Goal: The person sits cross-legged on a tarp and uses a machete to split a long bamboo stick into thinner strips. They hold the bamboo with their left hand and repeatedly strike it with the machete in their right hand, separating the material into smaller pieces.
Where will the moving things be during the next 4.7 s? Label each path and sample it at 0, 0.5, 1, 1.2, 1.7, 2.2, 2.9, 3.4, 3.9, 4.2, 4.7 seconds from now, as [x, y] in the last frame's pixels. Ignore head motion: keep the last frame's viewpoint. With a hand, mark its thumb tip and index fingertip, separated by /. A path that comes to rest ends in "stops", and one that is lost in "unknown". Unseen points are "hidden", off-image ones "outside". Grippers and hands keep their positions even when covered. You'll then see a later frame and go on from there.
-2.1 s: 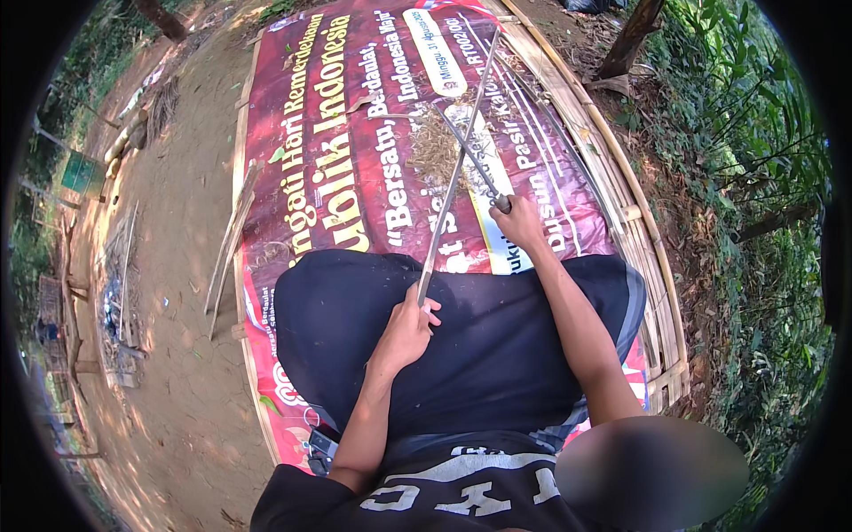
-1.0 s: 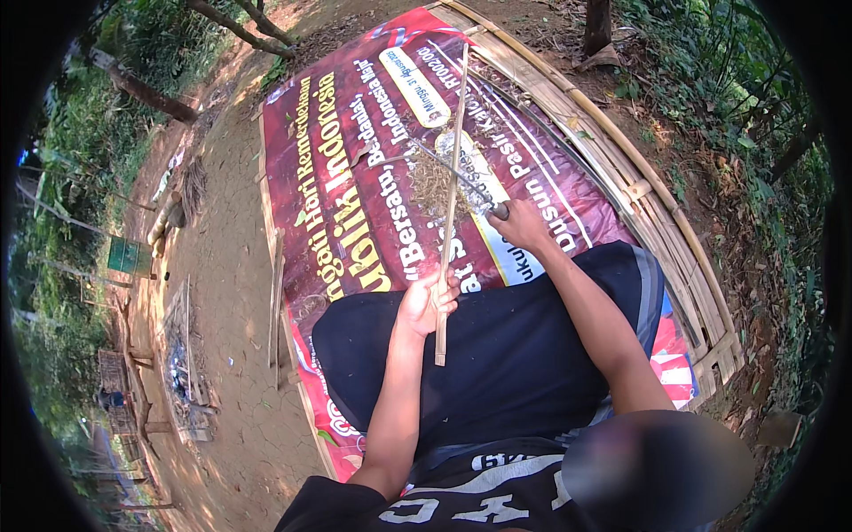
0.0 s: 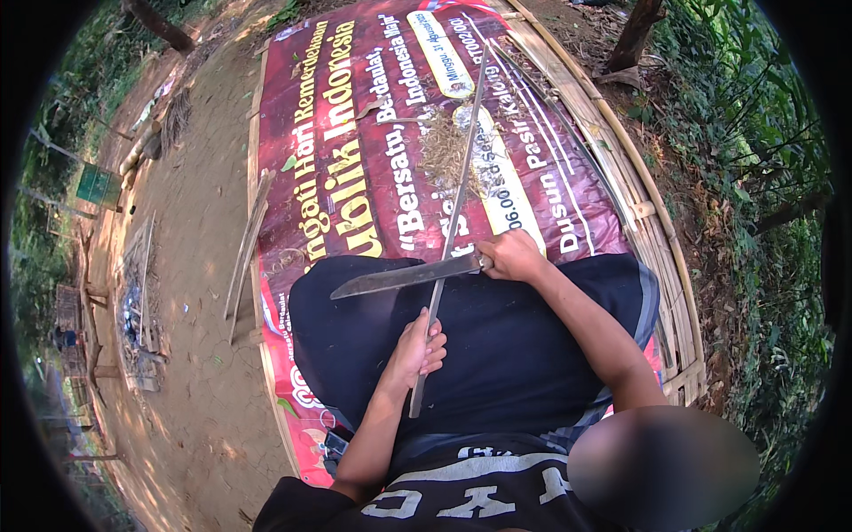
long bamboo strip: [455, 215] [459, 222] [454, 205] [456, 190] stops
machete with wooden handle: [418, 274] [449, 197] [424, 214] [437, 191] [447, 191] [443, 194] [436, 216] [459, 194] [446, 213] [422, 257] [440, 245]
left hand: [424, 306]/[432, 335] [430, 314]/[439, 340] [435, 294]/[449, 309] [437, 253]/[455, 269] [442, 264]/[460, 265] [455, 269]/[461, 260] [448, 273]/[450, 280] [451, 274]/[453, 282] [452, 274]/[454, 285] stops
right hand: [486, 263]/[488, 252] [498, 229]/[505, 225] [487, 238]/[493, 231] [493, 227]/[502, 225] [495, 228]/[505, 228] [493, 231]/[503, 231] [489, 236]/[497, 230] [508, 217]/[515, 217] [501, 227]/[508, 223] [486, 255]/[488, 245] [499, 239]/[504, 235]

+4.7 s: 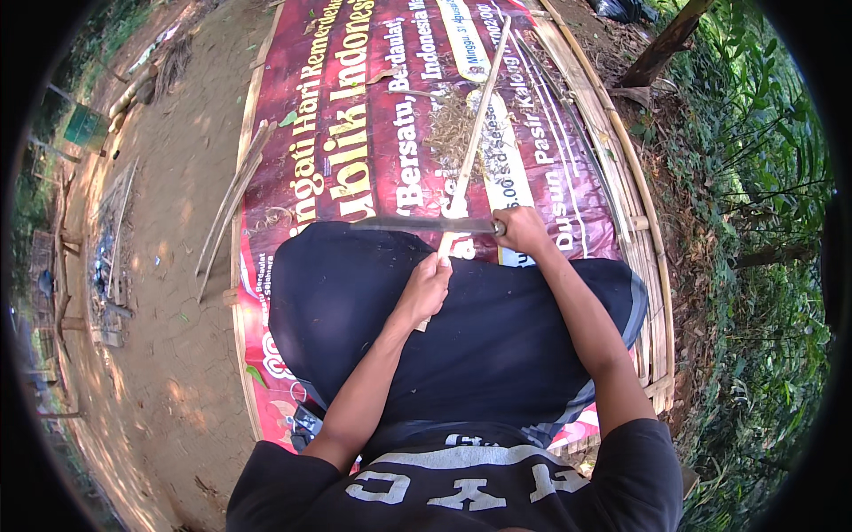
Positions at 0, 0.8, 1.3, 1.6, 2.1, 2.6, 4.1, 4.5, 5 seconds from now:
machete with wooden handle: [434, 225] [424, 224] [432, 241] [440, 204] [456, 207] [508, 139] [438, 193] [446, 195] [447, 175]
left hand: [449, 258]/[448, 273] [444, 257]/[442, 271] [449, 264]/[445, 280] [448, 257]/[446, 272] [449, 269]/[447, 281] [449, 280]/[447, 292] [421, 246]/[430, 272] [427, 245]/[435, 272] [435, 245]/[442, 271]
right hand: [495, 228]/[500, 224] [490, 231]/[496, 227] [495, 231]/[496, 225] [495, 222]/[500, 217] [509, 214]/[514, 212] [525, 188]/[531, 190] [494, 227]/[500, 224] [500, 215]/[506, 213] [498, 210]/[506, 206]

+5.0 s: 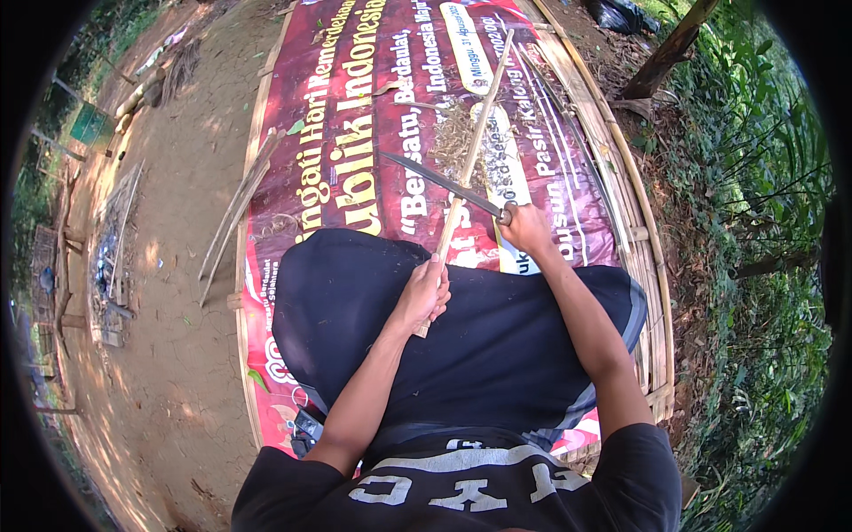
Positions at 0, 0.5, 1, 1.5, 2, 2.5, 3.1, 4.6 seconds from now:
long bamboo strip: [463, 184] [460, 187] [461, 187] [463, 190] [466, 193] [469, 196] [462, 196] [434, 253]
machete with wooden handle: [450, 185] [446, 178] [438, 202] [426, 235] [437, 244] [483, 162] [449, 220] [437, 247]
right hand: [500, 220]/[507, 216] [498, 219]/[506, 217] [491, 234]/[499, 229] [490, 243]/[495, 236] [498, 224]/[505, 221] [517, 203]/[523, 205] [507, 225]/[510, 219] [499, 238]/[503, 231]

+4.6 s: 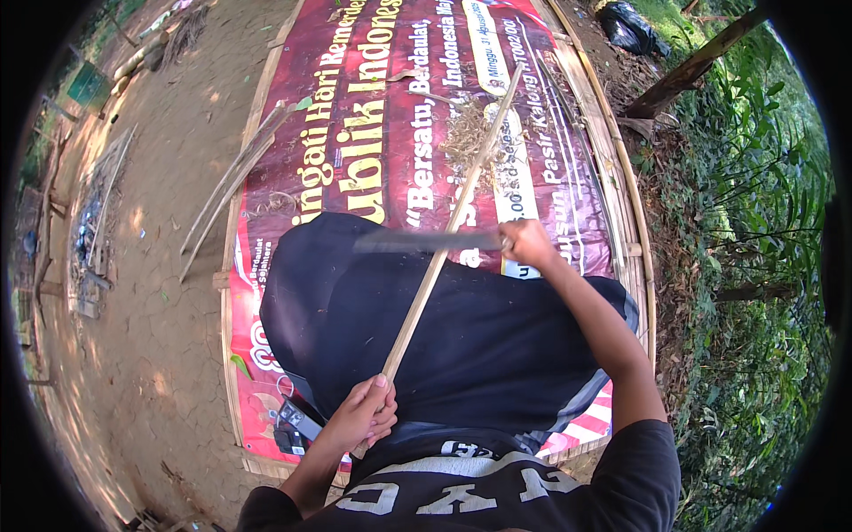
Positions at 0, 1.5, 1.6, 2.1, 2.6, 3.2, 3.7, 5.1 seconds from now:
long bamboo strip: [443, 249] [446, 245] [446, 234] [470, 171] [486, 170] [482, 160] [475, 157] [508, 165]
machete with wooden handle: [437, 242] [453, 189] [454, 181] [537, 164] [475, 171] [447, 194] [444, 196] [573, 177]
left hand: [382, 375]/[390, 403] [371, 403]/[382, 428] [372, 409]/[382, 431] [437, 248]/[456, 276] [466, 256]/[466, 263] [454, 236]/[470, 249] [443, 234]/[461, 244] [508, 204]/[504, 194]
right hand: [500, 240]/[504, 232] [509, 227]/[517, 223] [510, 226]/[519, 223] [539, 212]/[542, 220] [512, 223]/[519, 223] [493, 239]/[498, 237] [493, 240]/[499, 239] [556, 193]/[536, 200]

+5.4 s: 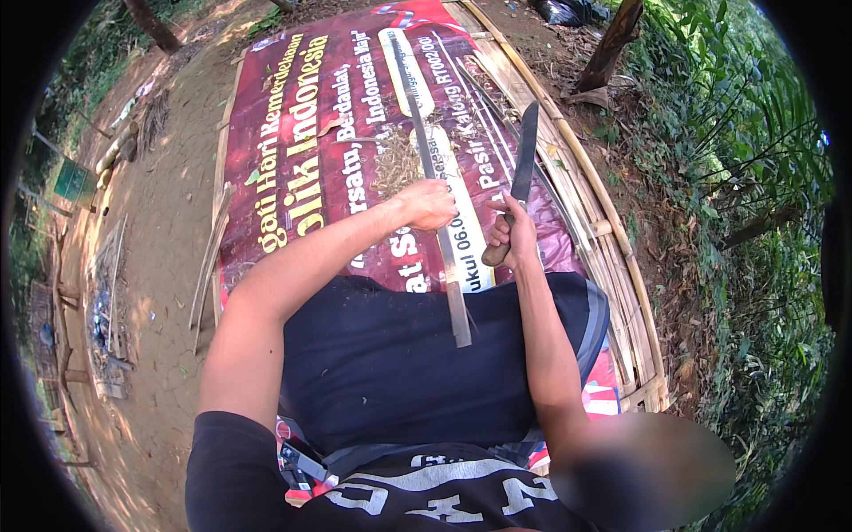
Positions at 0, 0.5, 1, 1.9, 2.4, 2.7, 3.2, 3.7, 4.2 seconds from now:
long bamboo strip: [433, 184] [350, 224] [362, 336] [367, 353] [373, 363] [375, 365] [372, 368] [373, 365] [370, 356]
machete with wooden handle: [522, 180] [531, 182] [502, 182] [409, 201] [376, 252] [375, 266] [394, 246] [415, 209] [440, 187]
left hand: [442, 217]/[430, 214] [414, 217]/[379, 218] [389, 268]/[390, 271] [393, 260]/[401, 272] [401, 276]/[408, 296] [402, 276]/[412, 296] [397, 281]/[401, 289] [394, 282]/[399, 291] [385, 270]/[399, 290]
right hand: [507, 194]/[487, 204] [514, 191]/[501, 202] [486, 202]/[484, 220] [442, 248]/[458, 253] [430, 278]/[433, 266] [428, 281]/[433, 270] [448, 261]/[456, 256] [458, 241]/[466, 241] [471, 231]/[479, 229]

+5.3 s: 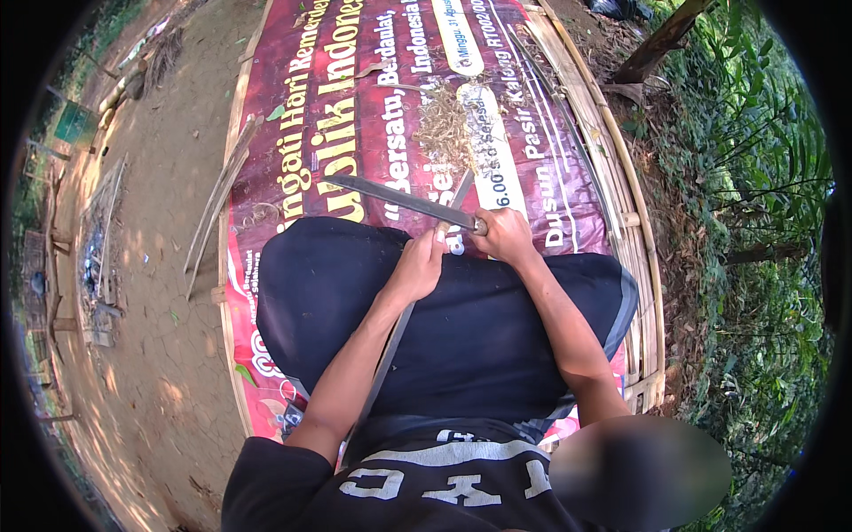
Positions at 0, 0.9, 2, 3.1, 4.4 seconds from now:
machete with wooden handle: [414, 203] [459, 161] [431, 171] [403, 213] [423, 184]
right hand: [478, 224]/[483, 222] [500, 200]/[504, 198] [485, 209]/[490, 208] [472, 222]/[481, 221] [487, 215]/[492, 210]

